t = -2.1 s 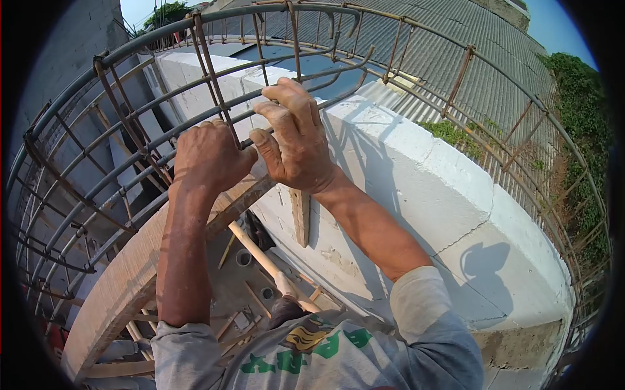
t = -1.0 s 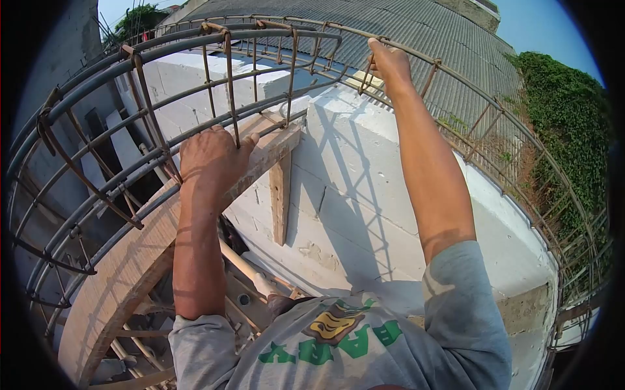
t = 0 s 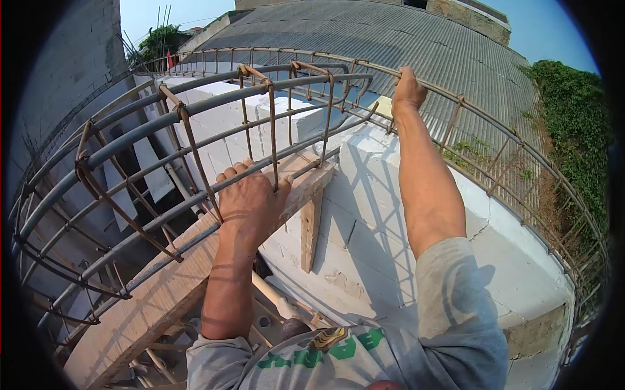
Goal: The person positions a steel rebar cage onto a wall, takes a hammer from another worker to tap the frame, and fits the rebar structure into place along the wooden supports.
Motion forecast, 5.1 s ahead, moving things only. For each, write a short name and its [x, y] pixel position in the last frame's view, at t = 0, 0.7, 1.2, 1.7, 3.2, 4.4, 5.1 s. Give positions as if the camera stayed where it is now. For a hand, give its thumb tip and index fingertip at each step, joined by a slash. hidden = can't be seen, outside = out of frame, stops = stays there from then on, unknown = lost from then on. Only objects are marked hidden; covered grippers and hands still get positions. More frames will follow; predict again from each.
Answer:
steel rebar cage with thick hooked bars: [181, 156] [190, 155] [192, 162] [202, 157] [181, 160] [196, 152] [174, 150]
long narrow rusty rebar cage: [449, 127] [448, 123] [452, 125] [459, 123] [466, 120] [460, 121] [453, 122]
left hand: [286, 184]/[253, 177] [285, 185]/[253, 175] [318, 185]/[272, 188] [373, 110]/[347, 122] [326, 105]/[314, 103] [329, 106]/[321, 103] [334, 106]/[319, 101]
right hand: [405, 72]/[397, 78] [404, 68]/[402, 70] [398, 71]/[390, 81] [398, 68]/[390, 83] [395, 68]/[387, 85] [397, 71]/[386, 85] [391, 74]/[386, 92]

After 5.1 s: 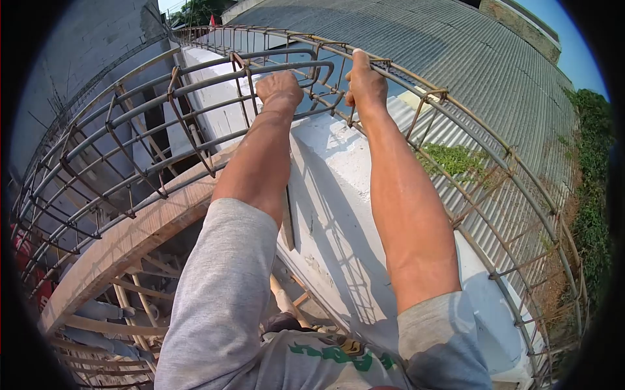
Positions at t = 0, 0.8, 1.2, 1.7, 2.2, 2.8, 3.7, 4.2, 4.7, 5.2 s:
steel rebar cage with thick hooked bars: [146, 132] [110, 167] [80, 190] [113, 166] [156, 132] [164, 125] [146, 137] [113, 168] [111, 172] [66, 212]
long narrow rusty rebar cage: [420, 122] [422, 121] [404, 107] [416, 127] [417, 125] [428, 124] [428, 122] [425, 118] [421, 116] [398, 103]
left hand: [300, 92]/[288, 86] [295, 154]/[285, 138] [288, 110]/[284, 93] [301, 116]/[295, 96] [303, 114]/[298, 99] [301, 114]/[299, 94] [306, 119]/[307, 97] [238, 135]/[223, 130] [267, 163]/[255, 150] [244, 142]/[241, 128]
right hand: [356, 59]/[352, 80] [352, 76]/[358, 89] [372, 82]/[378, 83] [359, 68]/[370, 63] [351, 99]/[367, 91] [370, 74]/[374, 77] [362, 78]/[367, 87] [347, 77]/[342, 87] [350, 83]/[349, 94] [357, 79]/[355, 93]

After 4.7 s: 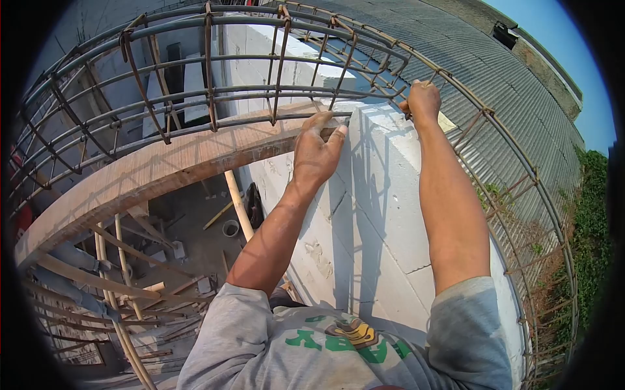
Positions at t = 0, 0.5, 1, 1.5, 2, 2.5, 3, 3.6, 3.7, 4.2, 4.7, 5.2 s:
steel rebar cage with thick hooked bars: [156, 88] [74, 130] [48, 137] [127, 91] [80, 123] [164, 82] [193, 76] [210, 70] [208, 75] [198, 76] [187, 71] [180, 75]
long narrow rusty rebar cage: [469, 127] [448, 112] [442, 107] [465, 130] [466, 122] [461, 130] [471, 131] [474, 125] [472, 133] [473, 131] [471, 140] [465, 136]
left hand: [338, 126]/[322, 112] [322, 99]/[312, 89] [320, 82]/[317, 76] [356, 106]/[334, 99] [367, 111]/[362, 92] [359, 80]/[352, 73] [373, 77]/[363, 73] [367, 81]/[367, 80] [369, 83]/[369, 84] [371, 76]/[365, 77] [369, 70]/[359, 71] [365, 68]/[358, 67]
right hand: [417, 83]/[412, 92] [418, 82]/[412, 93] [417, 82]/[410, 91] [415, 82]/[410, 91] [413, 83]/[407, 91] [409, 86]/[405, 90] [417, 89]/[425, 93] [428, 67]/[440, 63] [431, 69]/[439, 66] [434, 71]/[436, 71] [434, 77]/[433, 77] [425, 73]/[427, 79]

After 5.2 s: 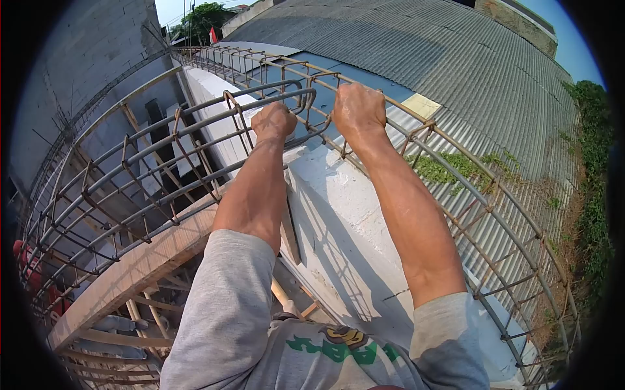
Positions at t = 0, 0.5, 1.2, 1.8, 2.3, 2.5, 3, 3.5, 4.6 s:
steel rebar cage with thick hooked bars: [142, 180] [144, 172] [115, 195] [128, 195] [134, 184] [138, 184] [79, 238] stops
long narrow rusty rebar cage: [410, 151] [402, 167] [392, 173] [371, 182] [370, 175] [369, 173] [321, 129] [300, 123] [300, 123]
left hand: [291, 114]/[286, 113] [279, 108]/[279, 107] [190, 171]/[183, 156] [228, 165]/[186, 140] [192, 161]/[199, 135] [209, 160]/[196, 133] [193, 266]/[187, 253] outside/[177, 388] unknown
right hand: [344, 102]/[348, 107] [325, 113]/[326, 113] [321, 115]/[322, 113] [299, 119]/[297, 110] [303, 110]/[305, 107] [307, 106]/[309, 97] [297, 96]/[319, 90] [286, 87]/[307, 78] [190, 388]/[185, 380]

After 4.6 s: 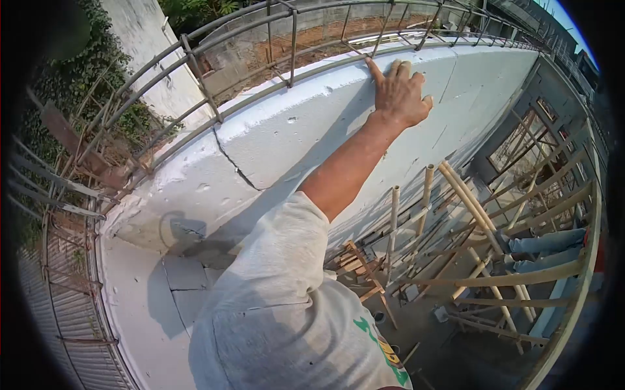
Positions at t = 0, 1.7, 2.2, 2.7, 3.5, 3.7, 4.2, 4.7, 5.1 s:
claw hammer: [83, 146] hidden [81, 73] [424, 200] hidden [539, 366] [544, 360] [539, 353] [544, 355]

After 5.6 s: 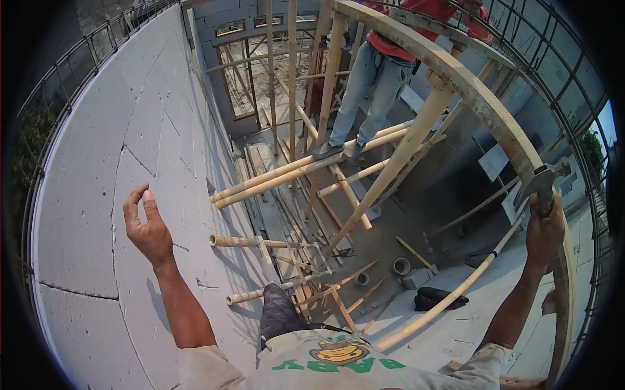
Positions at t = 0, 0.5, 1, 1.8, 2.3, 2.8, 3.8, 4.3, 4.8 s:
steel rebar cage with thick hooked bars: [542, 58] [542, 58] [542, 58] [542, 58] outside outside outside outside outside
claw hammer: [547, 207] [430, 51] [442, 51] [470, 66] outside outside outside outside outside
left hand: [145, 196]/[146, 189] [139, 106]/[141, 106] [151, 92]/[159, 96] outside outside outside outside outside outside
right hand: [536, 195]/[549, 191] [409, 45]/[425, 48] [433, 46]/[449, 47] [464, 60]/[473, 70] outside outside outside outside outside

